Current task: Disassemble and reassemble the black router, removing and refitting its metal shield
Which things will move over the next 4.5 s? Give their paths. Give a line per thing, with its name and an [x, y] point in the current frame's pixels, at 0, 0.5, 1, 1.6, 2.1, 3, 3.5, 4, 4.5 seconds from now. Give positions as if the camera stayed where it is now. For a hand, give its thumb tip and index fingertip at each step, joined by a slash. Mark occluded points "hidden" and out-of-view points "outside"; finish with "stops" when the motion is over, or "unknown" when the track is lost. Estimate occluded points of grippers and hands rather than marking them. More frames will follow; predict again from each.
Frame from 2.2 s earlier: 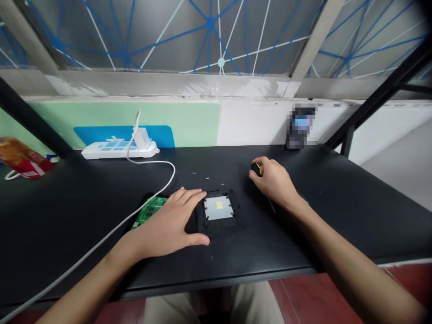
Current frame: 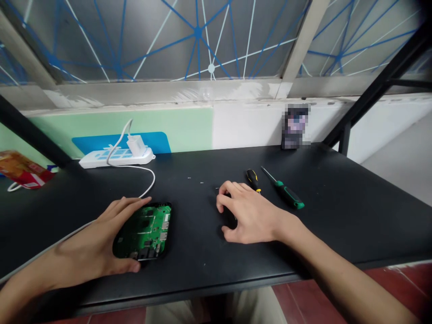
green circuit board: [145, 231] [194, 221] [204, 217] [204, 216] [205, 216] [203, 216] [202, 213] [201, 210] [200, 202]
black router case shell: [144, 234] [194, 222] [204, 218] [202, 218] [202, 218] [200, 218] [199, 219] [197, 223] [197, 223]
left hand: [138, 256]/[149, 200] [200, 249]/[196, 187] [196, 250]/[196, 188] [197, 248]/[196, 193] [196, 245]/[197, 193] [193, 247]/[195, 199] [192, 245]/[190, 195] [192, 245]/[189, 189] [193, 233]/[192, 175]
right hand: [225, 229]/[224, 213] [212, 205]/[214, 203] [210, 211]/[211, 200] [224, 242]/[218, 210] [233, 238]/[221, 211] [232, 239]/[221, 212] [226, 231]/[214, 200] [222, 223]/[211, 176] [222, 216]/[218, 168]

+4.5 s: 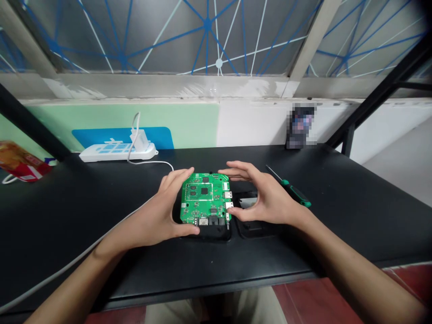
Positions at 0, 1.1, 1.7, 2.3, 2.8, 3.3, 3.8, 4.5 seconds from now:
green circuit board: [206, 199] [206, 187] stops
left hand: [200, 230]/[199, 170] [198, 213]/[186, 160] [198, 212]/[185, 159] [198, 213]/[186, 161] stops
right hand: [230, 213]/[226, 164] [217, 219]/[222, 159] [218, 214]/[224, 158] stops

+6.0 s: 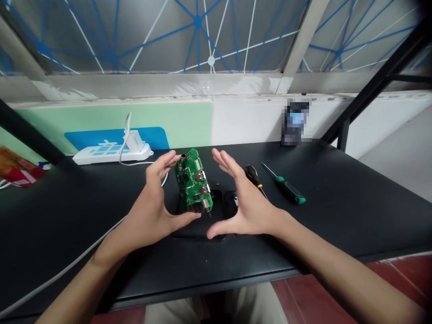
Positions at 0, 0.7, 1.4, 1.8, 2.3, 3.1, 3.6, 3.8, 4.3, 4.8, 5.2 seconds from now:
green circuit board: [194, 183] [197, 200] [203, 178] [202, 184] [200, 188] [199, 188] [199, 188] [198, 191] [200, 194] [180, 175] [187, 198]
left hand: [199, 211]/[177, 152] [204, 233]/[181, 156] [199, 208]/[169, 149] [196, 210]/[181, 156] [194, 209]/[190, 158] [192, 209]/[185, 157] [193, 209]/[189, 159] [197, 213]/[197, 161] [198, 209]/[202, 169] [195, 208]/[156, 145] [197, 229]/[164, 151]
right hand: [209, 239]/[222, 151] [205, 241]/[211, 155] [210, 209]/[225, 148] [215, 208]/[218, 151] [214, 212]/[214, 154] [215, 215]/[215, 155] [213, 214]/[214, 156] [210, 217]/[210, 159] [205, 223]/[204, 167] [210, 211]/[211, 159] [209, 236]/[205, 162]

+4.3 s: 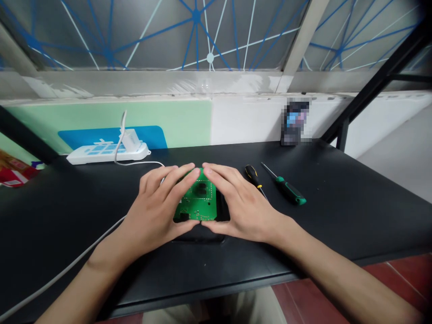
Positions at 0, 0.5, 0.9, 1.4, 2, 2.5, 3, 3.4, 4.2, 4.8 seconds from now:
green circuit board: [198, 196] [177, 177] [184, 200] [182, 201] [199, 185] [201, 199] [200, 204] [198, 210] [196, 215] [197, 216]
left hand: [196, 211]/[200, 170] [193, 210]/[151, 145] [194, 233]/[160, 151] [194, 242]/[164, 152] [186, 199]/[165, 152] [182, 245]/[180, 172] [182, 245]/[183, 176] [182, 243]/[185, 180] [180, 242]/[189, 196] [182, 243]/[189, 199]
right hand: [204, 226]/[202, 169] [208, 213]/[210, 159] [207, 239]/[204, 163] [207, 233]/[206, 163] [220, 203]/[222, 152] [224, 214]/[218, 160] [224, 219]/[215, 163] [221, 224]/[210, 169] [218, 218]/[207, 184] [216, 215]/[206, 185]

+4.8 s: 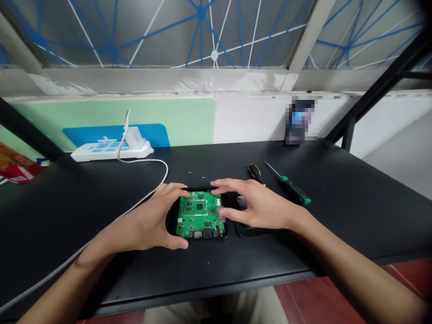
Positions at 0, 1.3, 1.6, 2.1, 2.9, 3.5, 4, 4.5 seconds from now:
green circuit board: [200, 214] [199, 237] stops
black router cover with metal shield: [252, 211] [252, 211] [252, 212] [234, 192] [201, 199] stops
left hand: [185, 241]/[192, 197] [184, 252]/[188, 201] [183, 256]/[189, 194] [195, 240]/[188, 183] [197, 229]/[193, 170] [192, 226]/[187, 169] [192, 228]/[188, 168] [201, 228]/[202, 174]
right hand: [220, 214]/[209, 184] [277, 238]/[253, 178] [272, 237]/[251, 182] [248, 219]/[242, 154] [211, 230]/[207, 161] [215, 238]/[210, 166] [219, 231]/[217, 163] [214, 236]/[217, 164]

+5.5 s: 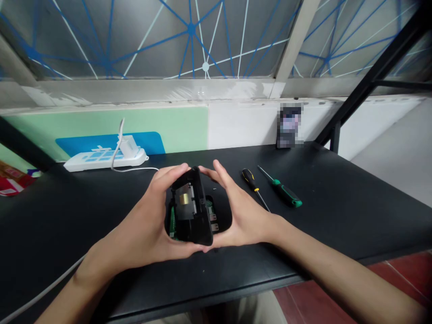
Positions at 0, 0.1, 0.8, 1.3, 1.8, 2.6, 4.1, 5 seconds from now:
black router case shell: [192, 225] [192, 225] [192, 225] [192, 225] [192, 225] [193, 240] [194, 236] [194, 237]
black router cover with metal shield: [191, 205] [193, 210] [193, 214] [193, 209] [192, 218] [192, 221] stops
left hand: [200, 242]/[187, 166] [202, 248]/[186, 164] [202, 257]/[182, 168] [185, 243]/[177, 172] [175, 246]/[181, 190] [177, 255]/[183, 195] [180, 256]/[191, 192] [180, 257]/[190, 193]
right hand: [206, 256]/[216, 159] [206, 261]/[211, 162] [206, 263]/[210, 164] [208, 250]/[215, 160] [205, 256]/[202, 176] [206, 256]/[198, 180] [210, 265]/[200, 180] [207, 260]/[198, 185]

